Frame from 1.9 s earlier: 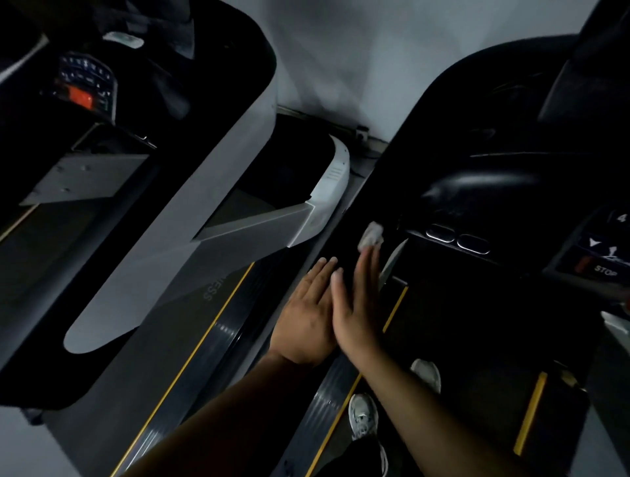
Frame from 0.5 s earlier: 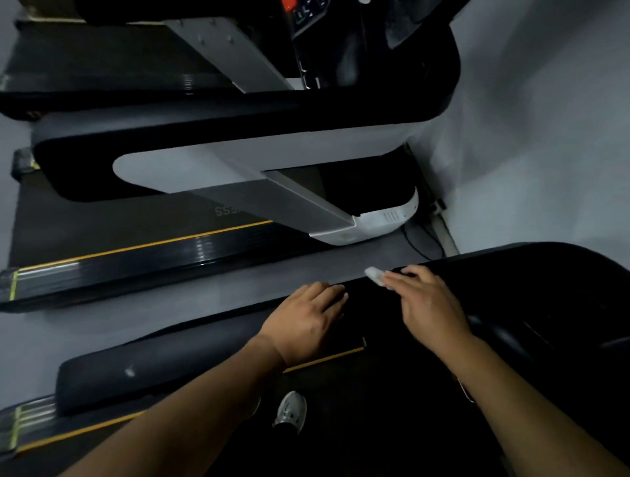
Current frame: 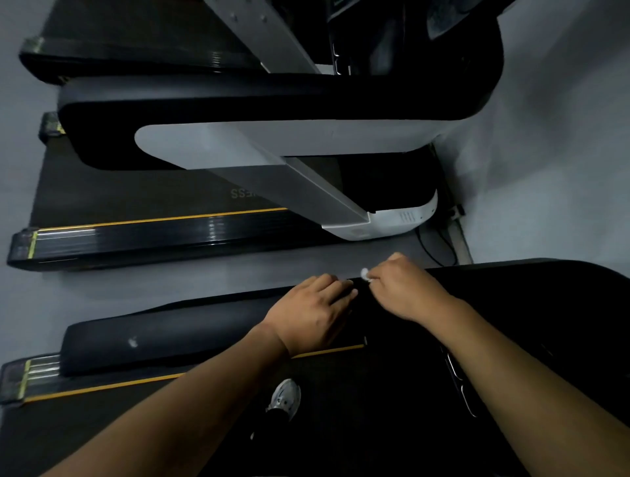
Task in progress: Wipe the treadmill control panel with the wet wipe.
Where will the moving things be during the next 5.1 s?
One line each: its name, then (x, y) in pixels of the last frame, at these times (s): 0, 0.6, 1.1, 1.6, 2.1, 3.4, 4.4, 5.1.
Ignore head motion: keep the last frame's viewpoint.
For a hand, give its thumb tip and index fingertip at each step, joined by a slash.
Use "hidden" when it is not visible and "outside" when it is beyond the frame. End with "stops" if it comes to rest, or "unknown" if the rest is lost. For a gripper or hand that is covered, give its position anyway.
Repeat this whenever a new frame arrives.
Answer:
white wet wipe: (365, 274) (374, 273) (364, 283) (371, 293) (387, 305) (368, 305) (326, 277) (323, 299)
left hand: (349, 309)/(353, 287) (349, 309)/(346, 291) (348, 313)/(346, 291) (343, 312)/(345, 289) (335, 314)/(338, 289) (308, 312)/(315, 289) (299, 311)/(301, 287) (299, 311)/(301, 289)
right hand: (368, 280)/(359, 281) (378, 274)/(374, 274) (350, 322)/(359, 289) (363, 336)/(382, 298) (348, 350)/(386, 317) (335, 336)/(369, 306) (314, 308)/(325, 280) (292, 351)/(316, 306)

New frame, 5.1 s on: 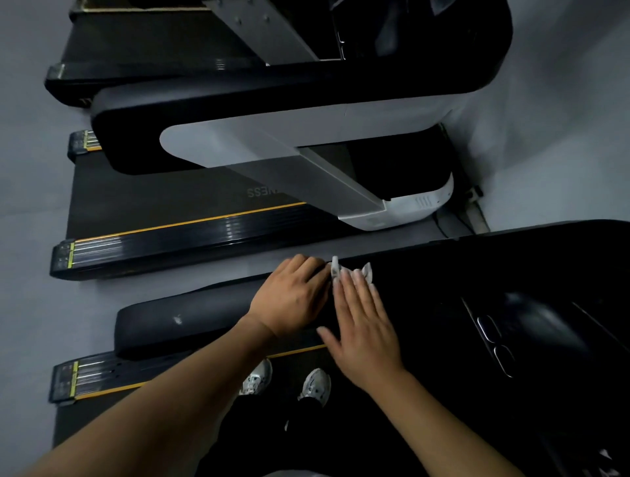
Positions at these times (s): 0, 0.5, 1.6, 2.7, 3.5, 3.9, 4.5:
white wet wipe: (349, 270) (359, 283) (366, 291) (339, 266) (320, 253) (311, 264) (313, 279)
left hand: (327, 282)/(328, 263) (326, 280)/(326, 260) (333, 296)/(334, 276) (304, 296)/(301, 273) (297, 296)/(294, 274) (296, 297)/(294, 276) (295, 296)/(290, 283)
right hand: (324, 320)/(344, 277) (351, 333)/(370, 288) (322, 312)/(362, 302) (346, 278)/(333, 265) (299, 279)/(301, 266) (312, 301)/(316, 269) (296, 331)/(310, 289)

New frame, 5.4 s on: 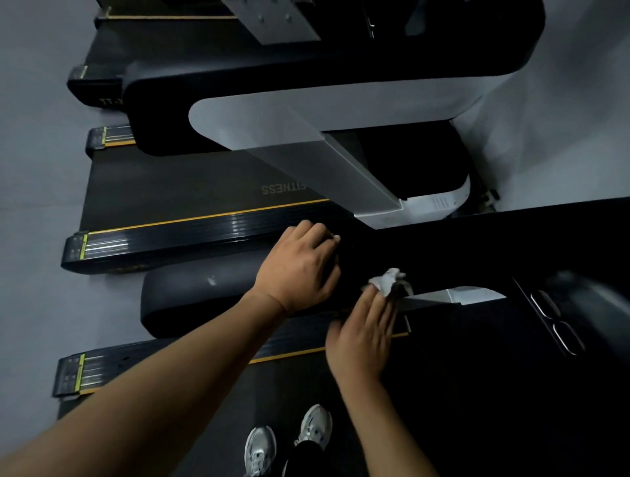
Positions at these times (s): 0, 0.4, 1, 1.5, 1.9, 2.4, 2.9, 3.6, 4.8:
white wet wipe: (389, 281) (367, 249) (316, 232) (310, 229) (305, 231) (324, 237) (346, 248) (334, 279) (280, 243)
left hand: (335, 262)/(331, 243) (324, 256)/(326, 240) (299, 255)/(296, 246) (295, 254)/(289, 246) (294, 256)/(289, 245) (294, 255)/(289, 249) (295, 254)/(295, 249) (294, 254)/(293, 247) (252, 276)/(260, 254)
right hand: (335, 330)/(373, 291) (345, 299)/(369, 259) (313, 267)/(325, 238) (303, 235)/(318, 237) (304, 246)/(316, 239) (317, 280)/(331, 244) (316, 295)/(337, 260) (295, 315)/(324, 286) (271, 272)/(287, 245)

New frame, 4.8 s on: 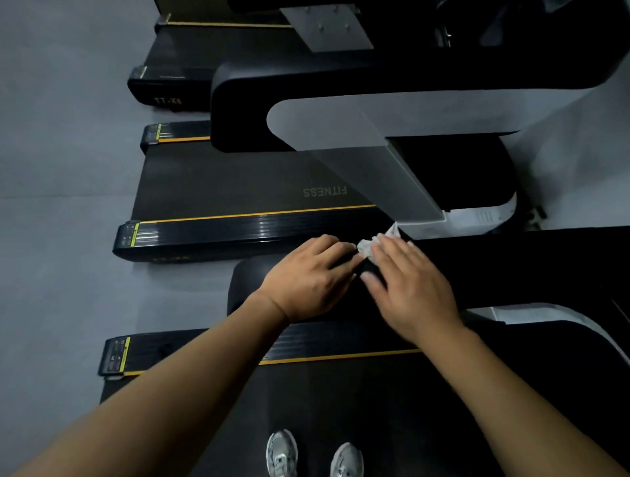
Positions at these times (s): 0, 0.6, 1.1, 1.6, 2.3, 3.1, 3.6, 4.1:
white wet wipe: (376, 242) (363, 243) (389, 251) (373, 267) (409, 280) (376, 261) (376, 251) (321, 249)
left hand: (352, 271)/(357, 251) (351, 271)/(355, 250) (351, 271)/(354, 250) (350, 270)/(353, 249) (351, 269)/(354, 250) (352, 271)/(352, 251) (324, 269)/(325, 250) (311, 270)/(312, 253)
right hand: (370, 269)/(378, 244) (367, 248)/(373, 247) (386, 279)/(396, 246) (355, 318)/(372, 274) (390, 320)/(402, 283) (358, 305)/(375, 260) (370, 281)/(386, 243) (319, 252)/(333, 254)

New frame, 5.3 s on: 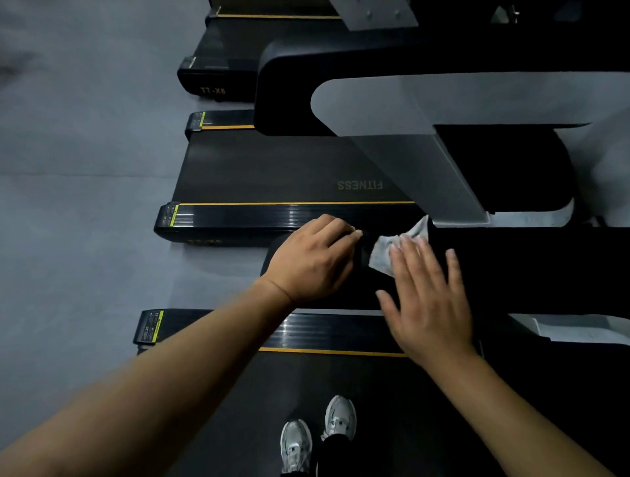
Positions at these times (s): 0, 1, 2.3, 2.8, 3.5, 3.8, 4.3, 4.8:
white wet wipe: (397, 248) (390, 267) (346, 228) (338, 231) (347, 235) (354, 241) (375, 247) (363, 256)
left hand: (353, 247)/(355, 228) (351, 245)/(352, 231) (327, 245)/(329, 240) (324, 241)/(325, 239) (320, 246)/(324, 239) stops
right hand: (377, 285)/(396, 242) (398, 303)/(385, 267) (356, 218)/(367, 239) (355, 234)/(336, 227) (335, 291)/(343, 244) (345, 292)/(353, 247) (368, 291)/(371, 247) (357, 303)/(350, 263)

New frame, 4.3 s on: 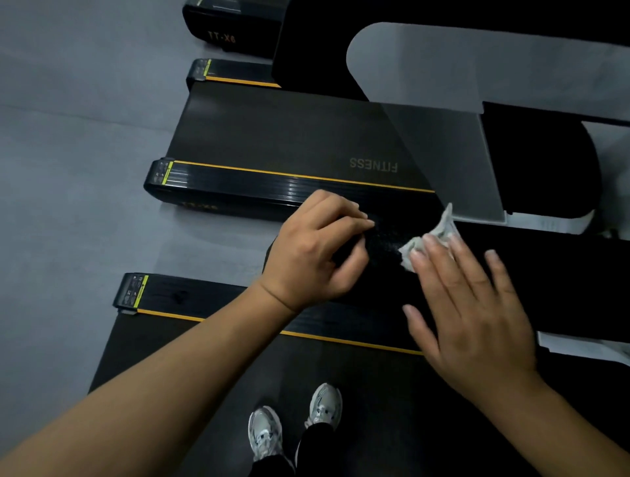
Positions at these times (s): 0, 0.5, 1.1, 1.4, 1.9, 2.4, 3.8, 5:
white wet wipe: (430, 242) (410, 251) (414, 265) (393, 251) (392, 218) (306, 208) (382, 253) (280, 232)
left hand: (358, 229)/(364, 222) (353, 229)/(362, 222) (352, 231)/(360, 224) (333, 234)/(341, 228) (326, 240)/(333, 227) (306, 242)/(314, 230) (285, 253)/(293, 231) (276, 271)/(274, 243)
right hand: (411, 296)/(427, 241) (390, 306)/(396, 258) (433, 306)/(408, 274) (403, 298)/(388, 257) (380, 248)/(396, 209) (298, 219)/(317, 218) (399, 295)/(358, 261) (266, 253)/(300, 224)

